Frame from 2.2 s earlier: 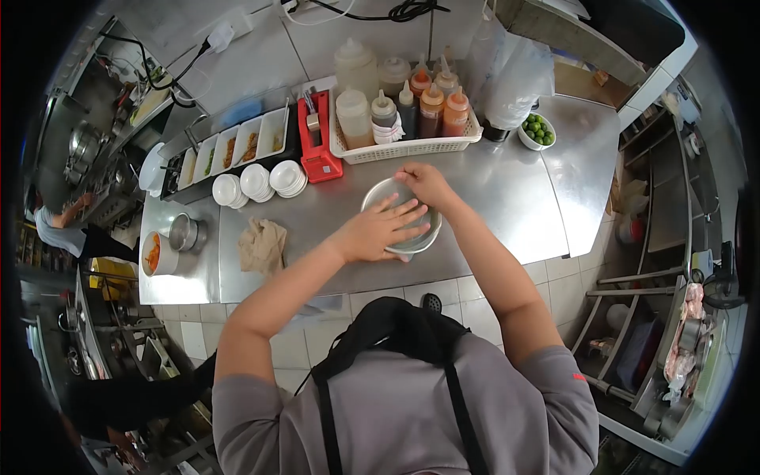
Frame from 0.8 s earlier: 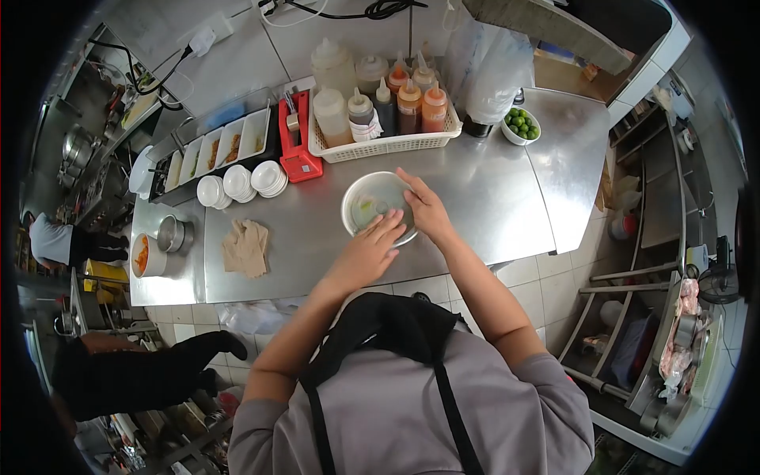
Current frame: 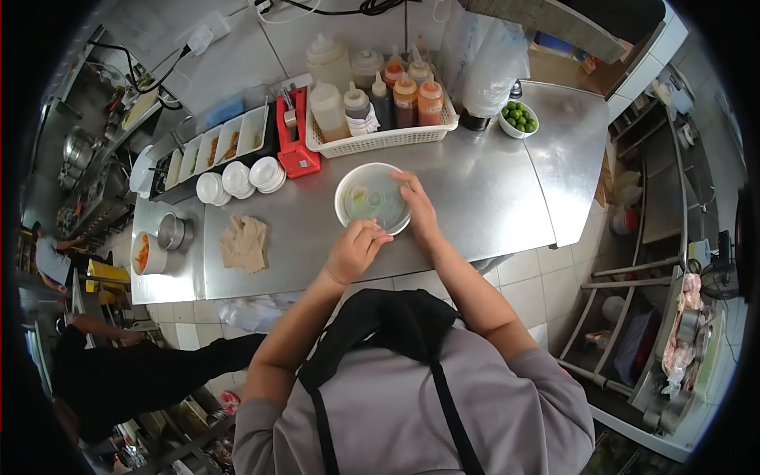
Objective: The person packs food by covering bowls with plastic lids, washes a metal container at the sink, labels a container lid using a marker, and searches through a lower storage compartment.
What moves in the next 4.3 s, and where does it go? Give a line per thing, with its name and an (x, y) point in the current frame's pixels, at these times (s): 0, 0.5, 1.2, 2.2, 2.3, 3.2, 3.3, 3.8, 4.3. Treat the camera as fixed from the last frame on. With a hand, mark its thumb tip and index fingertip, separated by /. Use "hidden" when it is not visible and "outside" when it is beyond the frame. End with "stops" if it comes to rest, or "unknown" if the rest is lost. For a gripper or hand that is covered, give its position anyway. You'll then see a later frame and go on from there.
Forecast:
white bowl with clear plastic lid: (374, 201) (378, 201) (374, 195) (332, 202) (332, 202) (362, 192) (361, 191) (339, 223) (308, 204)
beige wiping cloth: (243, 243) (243, 243) (243, 243) (242, 240) (253, 242) (368, 244) (375, 251) (372, 181) (579, 245)
left hand: (388, 238)/(382, 233) (391, 241)/(385, 240) (386, 239)/(380, 237) (242, 225)/(224, 220) (253, 237)/(239, 229) (338, 169)/(346, 163) (335, 171)/(343, 165) (306, 199)/(321, 191) (279, 198)/(286, 191)
right hand: (401, 196)/(396, 175) (397, 230)/(398, 190) (402, 214)/(390, 186) (283, 207)/(277, 177) (269, 252)/(262, 231) (375, 252)/(372, 238) (389, 254)/(385, 239) (380, 189)/(375, 183) (574, 243)/(570, 238)

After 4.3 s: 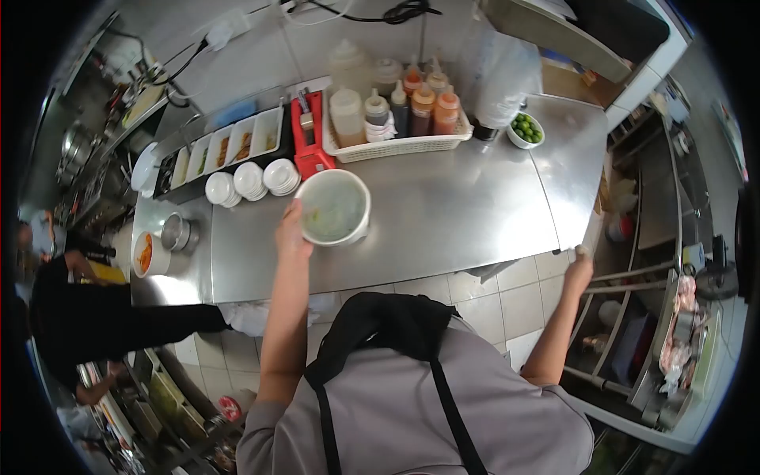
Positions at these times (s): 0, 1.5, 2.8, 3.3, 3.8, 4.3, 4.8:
white bowl with clear plastic lid: (331, 208) (366, 203) (366, 203) (358, 197) (376, 199) (389, 201) (403, 205)
beige wiping cloth: (581, 251) (503, 203) stops
left hand: (296, 201)/(302, 195) (315, 160)/(306, 169) (333, 212)/(308, 199) (322, 194)/(334, 194) (337, 216)/(338, 215) (341, 209)/(351, 215) (379, 204)/(374, 226)
right hand: (577, 249)/(573, 243) (311, 317)/(323, 320) (403, 202)/(418, 196) (381, 182)/(388, 188) (392, 182)/(385, 178) (408, 180)/(405, 188) (380, 157)/(403, 155)

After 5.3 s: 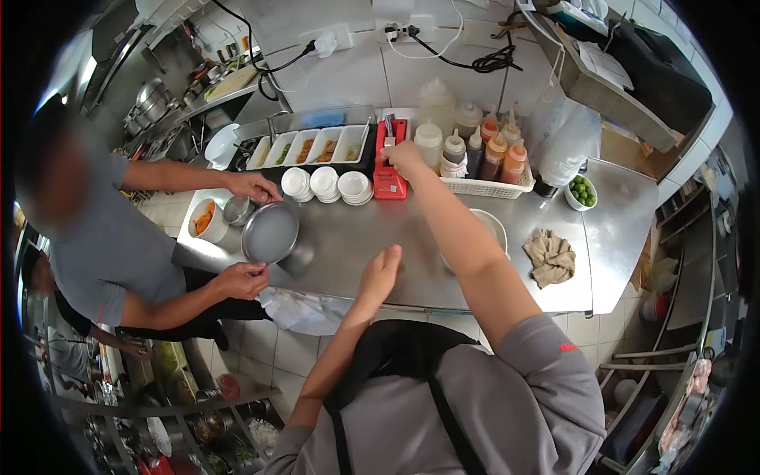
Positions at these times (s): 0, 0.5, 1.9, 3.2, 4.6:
shallow round metal pan: (271, 233) (271, 233) (271, 233) (259, 232) (291, 230)
left hand: (395, 245)/(395, 248) (390, 180)/(379, 193) (443, 201)/(449, 216) (239, 242)/(242, 240) (209, 239)/(202, 236)
right hand: (380, 151)/(385, 156) (364, 303)/(375, 304) (494, 274)/(500, 275) (298, 214)/(302, 214) (352, 194)/(359, 187)

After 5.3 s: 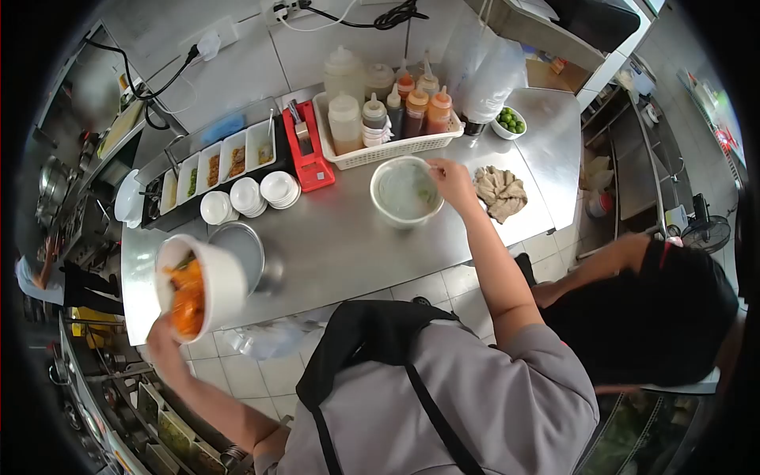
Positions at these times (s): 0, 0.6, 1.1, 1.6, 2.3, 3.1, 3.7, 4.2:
white bowl with clear plastic lid: (407, 190) (432, 171) stops
beige wiping cloth: (500, 192) (440, 240) (423, 235) (401, 230) (401, 230) (393, 221) hidden hidden
white bowl of orange food: (197, 289) (353, 246) (350, 245) (350, 245) (351, 239) (316, 231) (305, 236) (305, 236)
left hand: (161, 318)/(164, 314) (323, 234)/(321, 232) (318, 231)/(313, 232) (316, 234)/(309, 234) (319, 216)/(316, 217) (283, 245)/(285, 246) (301, 277)/(305, 277) (236, 329)/(244, 327)
right hand: (434, 170)/(432, 161) (415, 240)/(415, 235) (322, 219)/(318, 217) (361, 211)/(361, 206) (372, 211)/(374, 204) (394, 232)/(392, 228) (225, 161)/(228, 158) (227, 170)/(230, 164)

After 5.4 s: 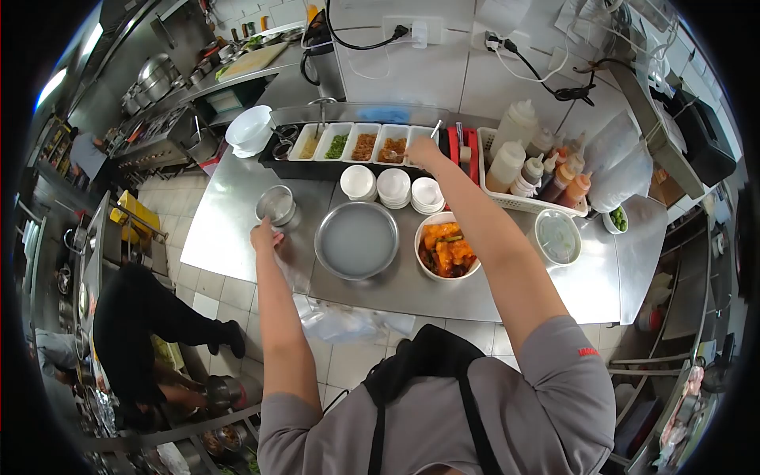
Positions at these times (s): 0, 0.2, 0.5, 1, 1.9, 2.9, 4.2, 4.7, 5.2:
small round metal container: (277, 207) (271, 211) (250, 242) (242, 262) (522, 297) (698, 272) (721, 237) (725, 280) (723, 291)
small metal spoon: (395, 153) (409, 149) (470, 203) (507, 221) (571, 255) hidden hidden hidden hidden
left hand: (267, 216)/(270, 225) (262, 221)/(265, 226) (241, 259)/(247, 263) (230, 287)/(239, 283) (505, 323)/(496, 301) (699, 282)/(695, 270) (721, 231)/(720, 233) (724, 277)/(722, 278) (723, 289)/(721, 291)
right hand: (408, 153)/(407, 154) (425, 151)/(420, 153) (500, 208)/(491, 204) (503, 263)/(494, 241) (560, 255)/(557, 238) (674, 334)/(674, 338) (713, 306)/(712, 310) (720, 315)/(720, 317) (722, 294)/(722, 295)

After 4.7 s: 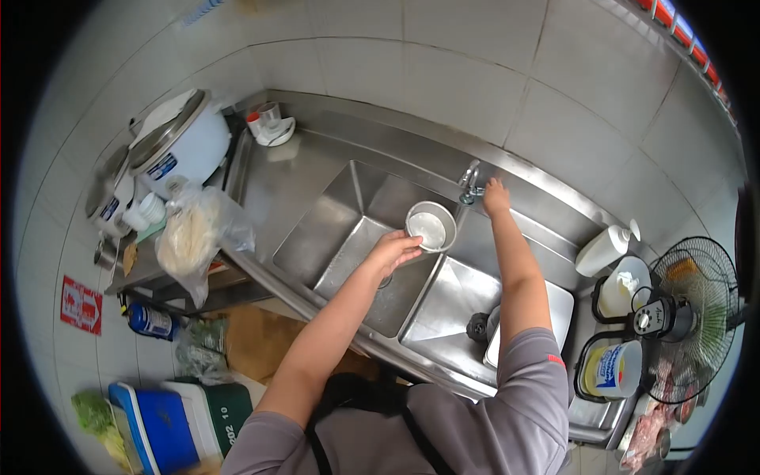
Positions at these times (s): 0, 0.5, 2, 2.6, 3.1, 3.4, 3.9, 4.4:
small round metal container: (430, 227) (450, 217) (457, 209) (453, 216) (454, 230) (453, 227) (454, 218) (442, 210)
left hand: (420, 238)/(418, 238) (445, 220)/(445, 221) (444, 210)/(445, 212) (437, 214)/(439, 216) (452, 223)/(447, 210) (443, 219)/(441, 216) (453, 205)/(447, 217) (448, 192)/(443, 204)
right hand: (488, 192)/(488, 186) (447, 207)/(448, 205) (462, 193)/(463, 191) (460, 207)/(461, 199) (463, 224)/(461, 213) (468, 225)/(464, 210) (453, 223)/(456, 222) (446, 199)/(437, 207)

